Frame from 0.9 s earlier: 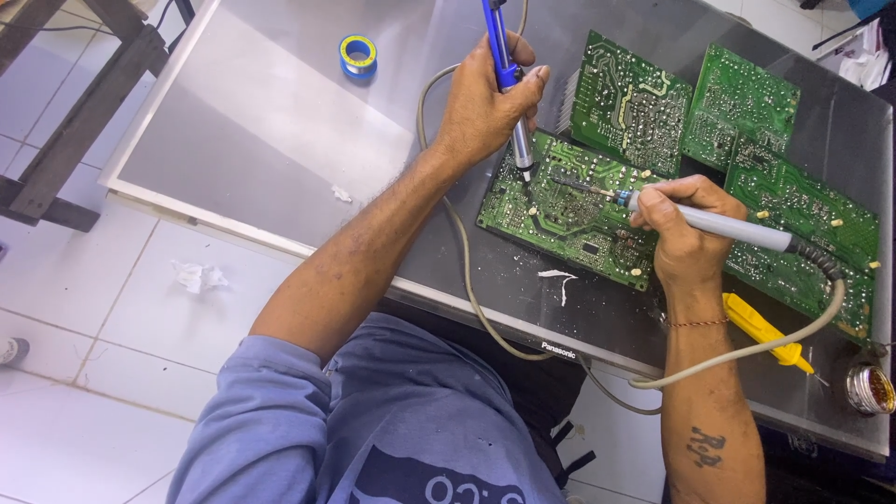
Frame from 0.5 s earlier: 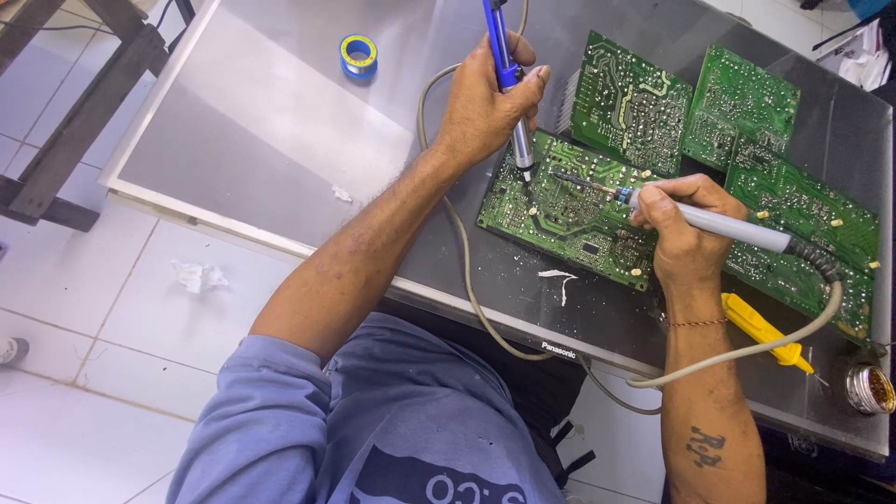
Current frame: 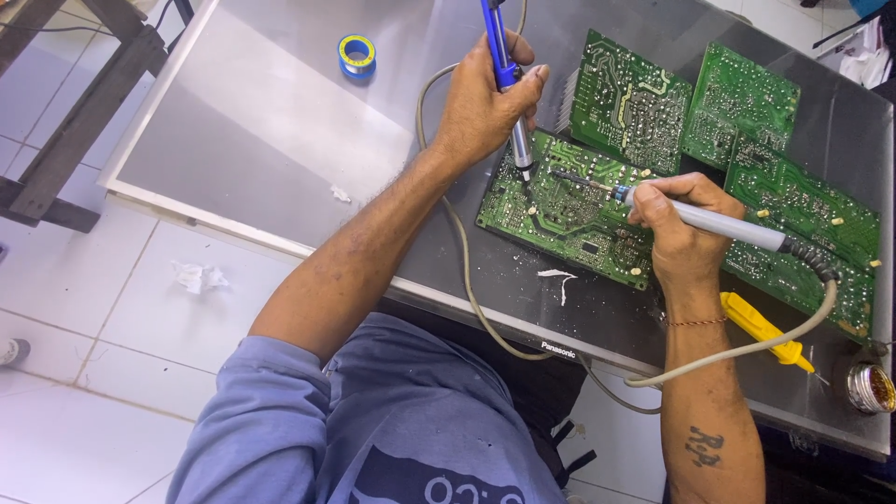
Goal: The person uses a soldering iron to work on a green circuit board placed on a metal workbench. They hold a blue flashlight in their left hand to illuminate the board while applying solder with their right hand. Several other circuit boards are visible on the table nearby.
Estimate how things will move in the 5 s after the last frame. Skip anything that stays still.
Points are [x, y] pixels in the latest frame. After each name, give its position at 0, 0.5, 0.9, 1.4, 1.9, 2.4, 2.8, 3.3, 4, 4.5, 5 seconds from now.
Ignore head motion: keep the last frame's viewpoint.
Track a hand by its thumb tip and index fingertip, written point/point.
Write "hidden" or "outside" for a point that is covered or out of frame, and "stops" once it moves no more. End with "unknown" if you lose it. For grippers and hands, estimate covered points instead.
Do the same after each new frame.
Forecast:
blue desoldering pump: [505, 77] [506, 76] [506, 77] [505, 77] [506, 77] [505, 77] [520, 51] [517, 47] [511, 53] stops
gray soldering iron: [690, 216] [692, 216] [692, 217] [690, 216] [713, 218] [707, 219] [699, 215] [695, 199] [682, 206] stops
left hand: [546, 71]/[528, 63] [546, 72]/[529, 63] [546, 71]/[527, 63] [546, 72]/[528, 63] [545, 72]/[527, 64] [545, 73]/[527, 64] [561, 40]/[540, 45] [556, 34]/[540, 34] [554, 48]/[536, 44] stops
right hand: [642, 186]/[639, 190] [642, 188]/[640, 191] [645, 188]/[641, 191] [641, 187]/[637, 190] [666, 186]/[664, 188] [660, 188]/[658, 188] [655, 187]/[655, 185] [657, 183]/[658, 177] [647, 191]/[653, 186] stops

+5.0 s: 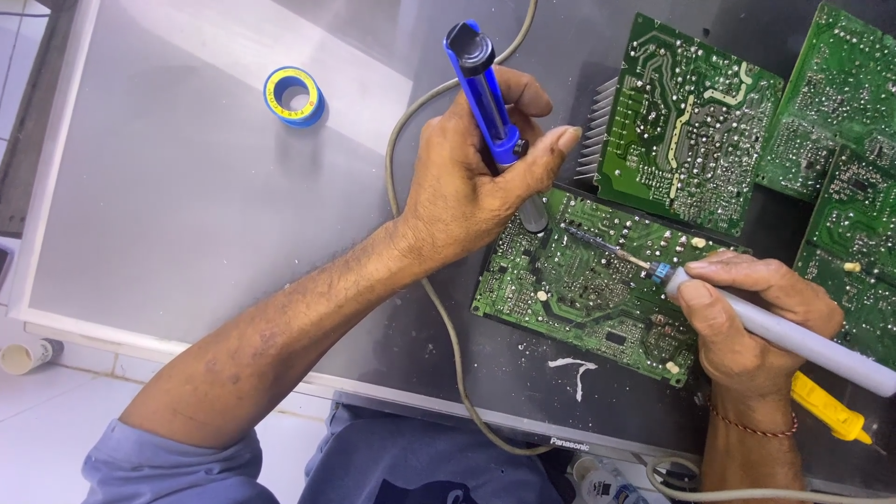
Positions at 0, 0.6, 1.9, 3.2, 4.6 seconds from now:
right hand: [689, 281]/[696, 271] [691, 281]/[700, 268] [696, 283]/[701, 271] [690, 272]/[704, 262] [699, 265]/[703, 257]

